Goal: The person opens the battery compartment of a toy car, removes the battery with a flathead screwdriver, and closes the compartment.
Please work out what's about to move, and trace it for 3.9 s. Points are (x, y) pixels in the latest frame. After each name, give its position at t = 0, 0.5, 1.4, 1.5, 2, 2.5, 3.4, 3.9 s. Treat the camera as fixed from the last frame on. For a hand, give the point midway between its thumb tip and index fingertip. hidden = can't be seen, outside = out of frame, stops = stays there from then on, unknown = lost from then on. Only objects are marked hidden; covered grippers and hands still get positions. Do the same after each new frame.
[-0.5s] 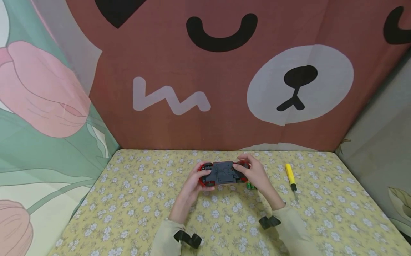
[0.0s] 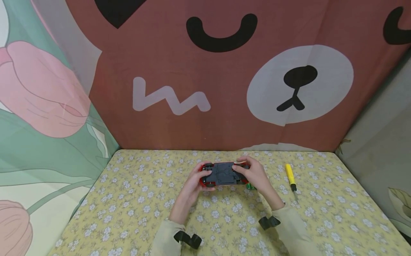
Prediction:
right hand: (237, 165) (236, 165) (237, 165) (237, 165) (236, 166) (234, 167) (228, 163) (226, 165)

